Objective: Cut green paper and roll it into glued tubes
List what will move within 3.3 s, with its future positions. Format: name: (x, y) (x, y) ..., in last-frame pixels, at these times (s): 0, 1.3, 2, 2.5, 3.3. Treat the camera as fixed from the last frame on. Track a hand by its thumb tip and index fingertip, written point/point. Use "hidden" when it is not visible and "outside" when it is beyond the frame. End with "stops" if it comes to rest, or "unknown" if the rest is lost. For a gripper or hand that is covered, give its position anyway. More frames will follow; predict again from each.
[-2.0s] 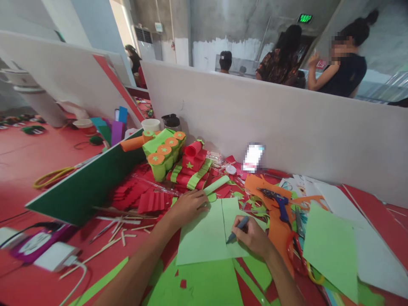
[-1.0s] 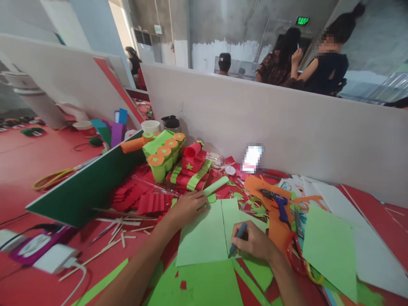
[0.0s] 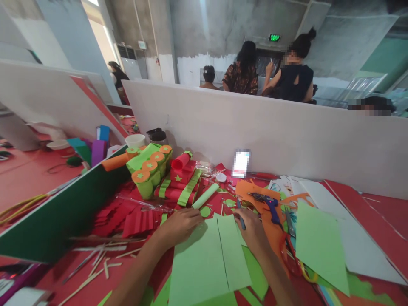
light green paper sheet with drawn line: (207, 259) (210, 259) (207, 256) (208, 257) (214, 252)
blue-grey marker pen: (241, 216) (234, 221) (233, 221) (232, 221) (230, 212)
left hand: (197, 222)/(203, 225) (212, 225)/(216, 221) (210, 220)/(214, 219) (212, 223)/(217, 222) (214, 235)/(217, 218)
right hand: (238, 218)/(232, 215) (225, 223)/(223, 221) (228, 220)/(226, 220) (226, 224)/(226, 221) (229, 220)/(228, 215)

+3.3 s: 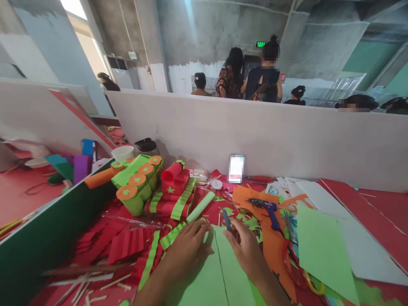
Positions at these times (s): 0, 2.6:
light green paper sheet with drawn line: (210, 274) (216, 249)
left hand: (211, 250)/(214, 230) (195, 230)/(202, 216)

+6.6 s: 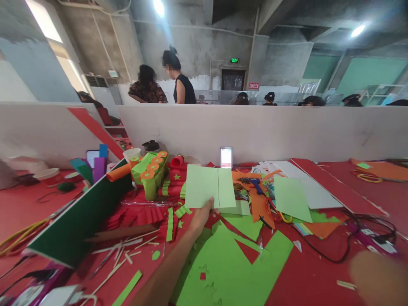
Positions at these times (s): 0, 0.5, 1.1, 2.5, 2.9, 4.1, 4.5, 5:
light green paper sheet with drawn line: hidden (208, 186) (208, 187) (201, 185) hidden (193, 180) stops
scissors with red and yellow handles: (281, 213) hidden hidden (260, 193) (242, 202) (230, 219) stops

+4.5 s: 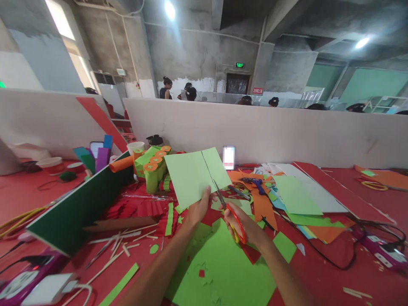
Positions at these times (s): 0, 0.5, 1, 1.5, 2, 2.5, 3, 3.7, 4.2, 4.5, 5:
light green paper sheet with drawn line: (196, 175) (198, 177) (197, 177) (201, 177) (201, 178) (201, 178) (203, 179) (206, 180) (205, 181) (208, 182) (211, 184)
left hand: (209, 187)/(216, 202) (209, 188)/(216, 204) (208, 187)/(216, 204) (212, 189)/(217, 206) (215, 189)/(220, 205) (213, 189)/(219, 204) (215, 192)/(219, 208) (217, 194)/(220, 209) (220, 192)/(220, 209) (221, 194)/(222, 213) (223, 198)/(223, 217)
right hand: (225, 210)/(220, 213) (224, 210)/(222, 217) (222, 210)/(219, 213) (223, 208)/(220, 212) (223, 208)/(220, 212) (220, 206)/(217, 207) (224, 205)/(222, 205) (225, 205)/(225, 210) (223, 206)/(226, 210) (226, 202)/(227, 209) (231, 201)/(229, 209)

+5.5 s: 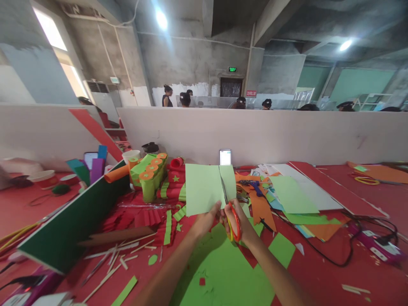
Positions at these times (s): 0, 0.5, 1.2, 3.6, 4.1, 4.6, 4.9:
light green paper sheet with drawn line: (208, 188) (210, 190) (213, 191) (219, 197) (219, 194) (223, 189) (226, 197)
scissors with red and yellow handles: (231, 216) (232, 214) (235, 211) (244, 208) (246, 206) (250, 203) (245, 208)
left hand: (221, 203)/(222, 223) (224, 204)/(223, 225) (228, 206)/(227, 227) (236, 216)/(231, 237) (235, 211)/(235, 233) (228, 231)/(235, 205) (209, 217)/(212, 219)
right hand: (226, 204)/(227, 212) (228, 202)/(228, 210) (229, 201)/(231, 209) (240, 196)/(236, 202) (242, 194)/(242, 202) (247, 192)/(244, 203) (240, 200)/(239, 206)

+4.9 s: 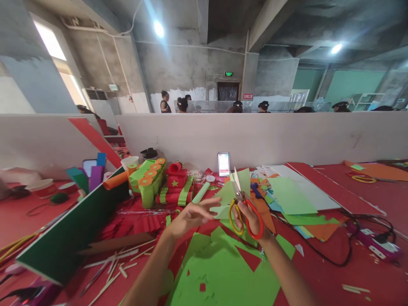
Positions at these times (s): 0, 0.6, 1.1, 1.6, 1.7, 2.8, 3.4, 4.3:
light green paper sheet with drawn line: (224, 200) (220, 235) (213, 236) (208, 245) (210, 241) (207, 243) (209, 245) (208, 261)
scissors with red and yellow handles: (244, 211) (237, 218) (231, 224) (228, 225) (228, 225) (225, 227) (225, 228) (256, 213)
left hand: (207, 221)/(211, 222) (202, 202)/(208, 190) (210, 198)/(205, 207) (207, 200)/(201, 209) (207, 200)/(200, 209) (206, 200)/(200, 210) (209, 203)/(203, 212) (216, 221)/(213, 225)

